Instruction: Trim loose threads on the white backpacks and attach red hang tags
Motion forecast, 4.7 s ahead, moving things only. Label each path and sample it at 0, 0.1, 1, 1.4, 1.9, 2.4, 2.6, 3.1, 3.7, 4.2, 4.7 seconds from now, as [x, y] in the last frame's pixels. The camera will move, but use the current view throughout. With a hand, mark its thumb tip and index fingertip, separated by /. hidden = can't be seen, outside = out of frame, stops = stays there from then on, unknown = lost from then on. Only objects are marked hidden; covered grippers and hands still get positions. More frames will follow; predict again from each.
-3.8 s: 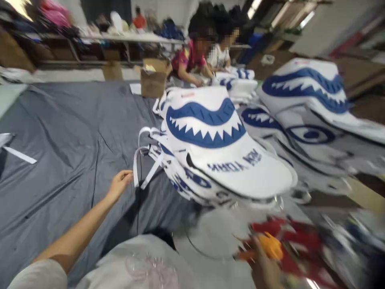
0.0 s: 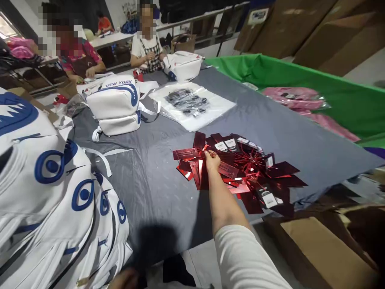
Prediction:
small bunch of red hang tags: [200, 162] [199, 163] [174, 184] [146, 208] stops
red hang tag: hidden hidden [174, 208] outside hidden hidden hidden outside outside outside outside
right hand: [205, 151]/[206, 152] [200, 154]/[199, 156] [174, 191]/[178, 191] outside outside outside outside outside outside outside outside

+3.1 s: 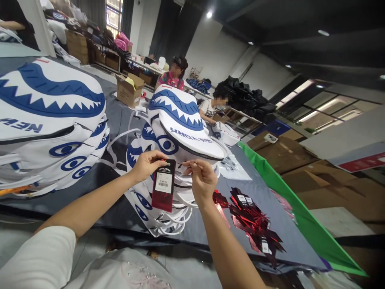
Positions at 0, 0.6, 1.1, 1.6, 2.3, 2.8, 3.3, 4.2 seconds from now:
red hang tag: [163, 185] [171, 173] [168, 177] [151, 189] [169, 175] [168, 182] [176, 188] [169, 184]
left hand: [168, 163]/[167, 160] [176, 164]/[177, 164] [171, 168]/[175, 171] [170, 171]/[170, 172] [166, 170]/[168, 171] [168, 170]/[172, 173] [178, 175]/[180, 178] [181, 172]/[180, 174]
right hand: [192, 163]/[191, 163] [184, 167]/[183, 168] [179, 169]/[174, 171] [175, 171]/[174, 176] [176, 170]/[174, 174] [180, 170]/[180, 170] [190, 174]/[191, 174] [190, 168]/[192, 166]

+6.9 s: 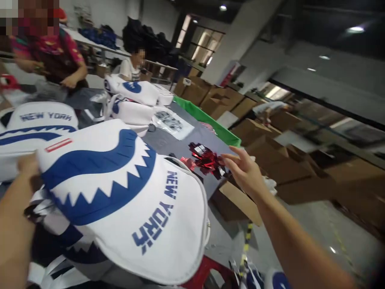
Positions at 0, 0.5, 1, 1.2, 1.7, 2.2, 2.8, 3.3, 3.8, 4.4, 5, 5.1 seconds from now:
red hang tag: hidden hidden hidden hidden hidden [233, 238] outside outside outside outside outside outside
right hand: [226, 160]/[229, 150] [202, 185]/[201, 185] [195, 170]/[194, 174] [200, 178]/[197, 180] [202, 173]/[202, 177] [228, 195]/[217, 192] outside/[176, 285] [183, 279]/[175, 263] [197, 284]/[194, 273] outside/[199, 281] outside outside

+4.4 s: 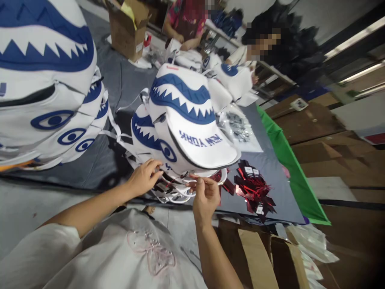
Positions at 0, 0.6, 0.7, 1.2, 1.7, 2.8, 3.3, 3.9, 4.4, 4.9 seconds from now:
red hang tag: [156, 196] [169, 188] [168, 187] [183, 192] [178, 199] [173, 189] [171, 187] [171, 188] [175, 185] [177, 187]
left hand: [158, 174]/[160, 170] [163, 179]/[166, 177] [162, 176]/[164, 174] [183, 184]/[180, 186] [177, 178]/[174, 180] [174, 180]/[177, 183] [167, 182]/[171, 184] [166, 185]/[169, 190] [173, 186]/[174, 187] [173, 185]/[170, 187]
right hand: [200, 181]/[200, 182] [202, 183]/[198, 182] [199, 185]/[195, 181] [192, 183]/[181, 179] [185, 180]/[177, 177] [184, 183]/[177, 183] [181, 186]/[177, 187] [178, 184]/[177, 186] [180, 182]/[177, 180] [181, 182]/[180, 180]

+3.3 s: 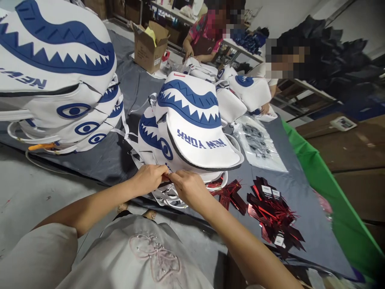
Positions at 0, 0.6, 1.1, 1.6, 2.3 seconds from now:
red hang tag: [165, 179] [165, 181] [168, 176] [170, 179] [176, 183]
left hand: [162, 174]/[166, 177] [161, 177]/[164, 182] [167, 178]/[167, 179] [167, 177]/[164, 178] [175, 183]/[174, 187]
right hand: [175, 179]/[171, 181] [172, 177]/[171, 179] [173, 174]/[171, 172] [174, 174]/[174, 172] [180, 175]/[178, 172]

